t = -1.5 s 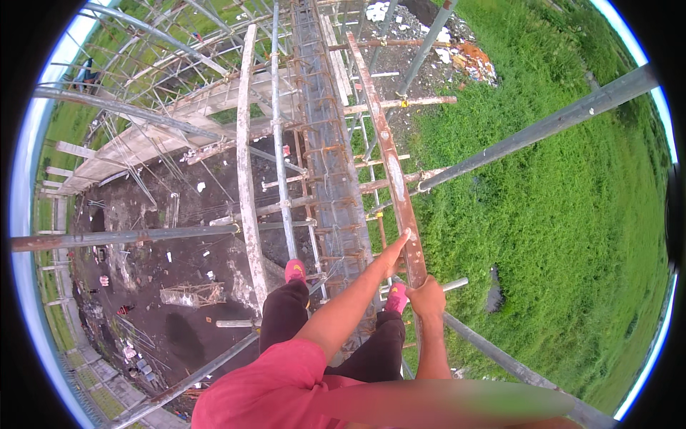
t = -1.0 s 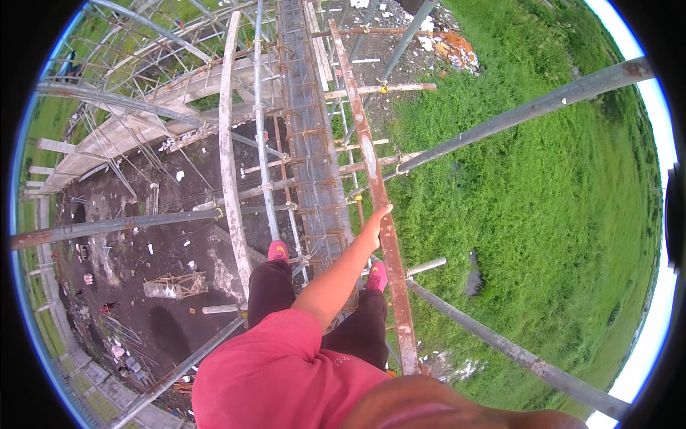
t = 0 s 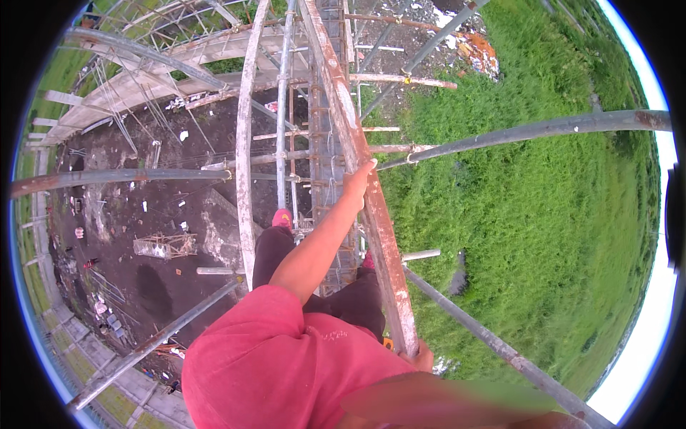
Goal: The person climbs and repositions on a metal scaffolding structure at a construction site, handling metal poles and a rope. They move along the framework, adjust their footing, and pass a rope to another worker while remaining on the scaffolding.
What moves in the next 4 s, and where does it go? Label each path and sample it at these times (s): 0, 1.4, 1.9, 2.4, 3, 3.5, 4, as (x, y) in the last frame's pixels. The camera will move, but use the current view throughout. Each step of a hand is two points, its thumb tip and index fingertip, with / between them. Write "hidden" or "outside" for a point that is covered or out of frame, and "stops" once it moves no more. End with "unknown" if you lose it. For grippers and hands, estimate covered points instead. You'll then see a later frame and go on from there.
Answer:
wide rust-stained whitish plank: (354, 145) (350, 179) (333, 116) (303, 97) (266, 120) (252, 169) (242, 199)
left hand: (373, 163)/(369, 168) (341, 162)/(348, 162) (369, 199)/(373, 200) (356, 189)/(359, 183) (280, 180)/(289, 177) (255, 254)/(261, 245) (247, 353)/(252, 340)
right hand: (399, 353)/(411, 346) (400, 306)/(391, 294) (381, 201)/(370, 210) (341, 132)/(335, 139) (287, 126)/(282, 136) (266, 163)/(276, 174) (251, 141)/(251, 151)

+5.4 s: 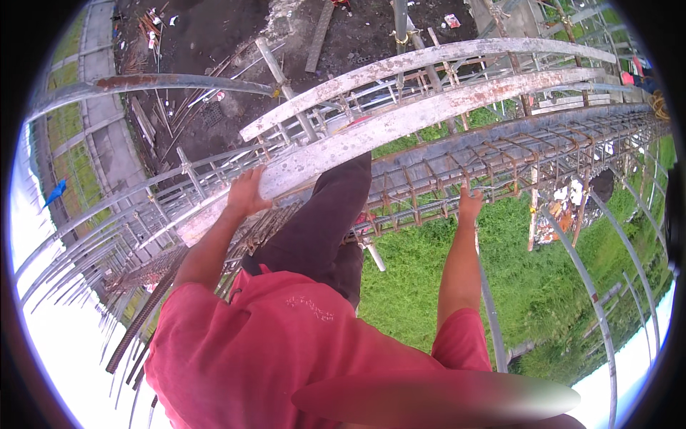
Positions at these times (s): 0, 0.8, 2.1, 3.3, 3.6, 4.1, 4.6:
wide rust-stained whitish plank: (402, 121) (508, 108) (485, 108) (497, 104) (449, 94) (383, 87) (385, 86)
left hand: (268, 206)/(260, 168) (271, 209)/(257, 170) (249, 224)/(239, 193) (326, 167)/(318, 135) (322, 151)/(315, 121) (327, 134)/(321, 110) (335, 129)/(330, 107)
right hand: (461, 183)/(474, 188) (419, 107)/(410, 109) (426, 108)/(427, 111) (450, 114)/(458, 122) (464, 177)/(478, 186) (457, 178)/(468, 190) (459, 184)/(467, 195)

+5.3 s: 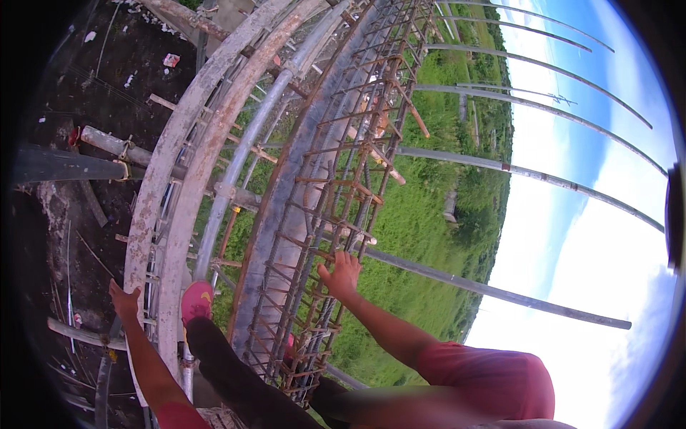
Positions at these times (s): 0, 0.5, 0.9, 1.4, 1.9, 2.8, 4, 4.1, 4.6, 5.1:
narrow weathered whitish plank: (159, 172) (165, 168) (182, 152) (170, 172) (139, 194) outside stops
left hand: (136, 290)/(111, 278) (146, 289)/(125, 281) (162, 255)/(140, 245) (169, 206)/(145, 202) (153, 218)/(121, 208) unknown
right hand: (320, 266)/(335, 257) (323, 268)/(336, 261) (322, 269)/(334, 261) (324, 267)/(338, 260) (325, 267)/(340, 262) (310, 262)/(327, 251) (349, 309)/(354, 285) (360, 295)/(365, 273) (378, 17)/(379, 1) unknown

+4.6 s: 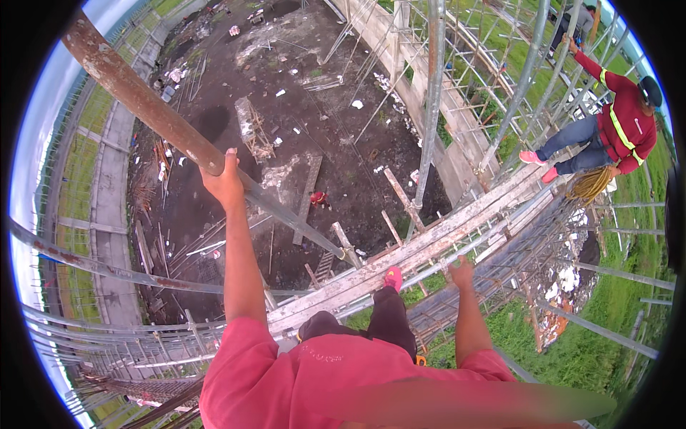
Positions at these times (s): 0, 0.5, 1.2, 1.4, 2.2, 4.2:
right hand: (448, 265)/(459, 254) (440, 94)/(456, 77) (425, 34)/(444, 25) (425, 34)/(444, 26) (431, 32)/(438, 28) unknown

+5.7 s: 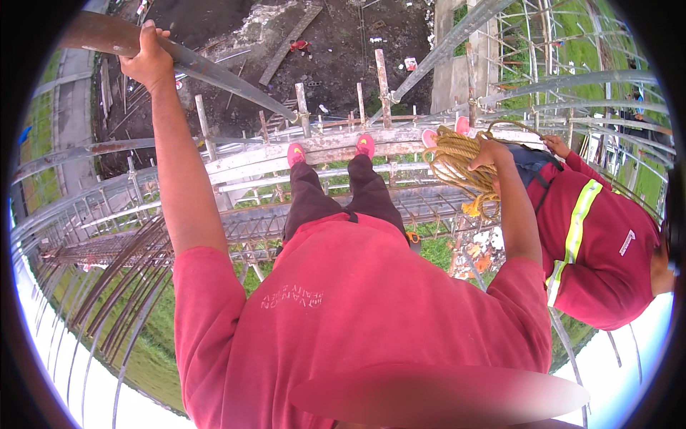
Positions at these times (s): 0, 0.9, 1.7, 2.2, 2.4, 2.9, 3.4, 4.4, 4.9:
yellow-brown rope: (461, 163) (334, 121) (232, 171) (278, 143) (293, 100) (308, 47) (490, 106) (485, 142) (345, 74)
left hand: (150, 24)/(147, 28) (334, 126)/(370, 126) (225, 205)/(242, 192) (285, 153)/(291, 152) (298, 90)/(304, 94) (238, 18)/(247, 25) (148, 23)/(144, 18) (173, 20)/(162, 21) (242, 86)/(241, 80)
right hand: (474, 169)/(478, 143) (362, 169)/(371, 131) (489, 112)/(482, 106) (553, 147)/(530, 135) (603, 204)/(581, 173) (653, 215)/(641, 202) unknown

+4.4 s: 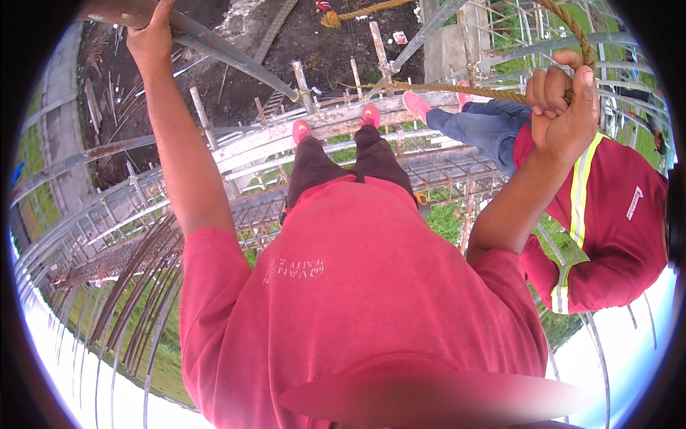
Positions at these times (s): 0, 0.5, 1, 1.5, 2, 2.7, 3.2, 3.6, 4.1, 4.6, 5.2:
yellow-brown rope: (504, 94) (381, 18) outside outside (203, 39) (217, 35) (221, 40) (230, 121) (230, 108) (232, 88) (200, 48)
left hand: outside/(156, 4) (252, 54)/(247, 50) unknown
right hand: (591, 71)/(553, 50) (417, 50)/(385, 33) outside (154, 33)/(161, 26) (228, 81)/(232, 76) (313, 103)/(321, 99) (356, 117)/(362, 113) (263, 158)/(232, 150) (260, 140)/(264, 132) (258, 99)/(249, 105) (262, 69)/(269, 59)

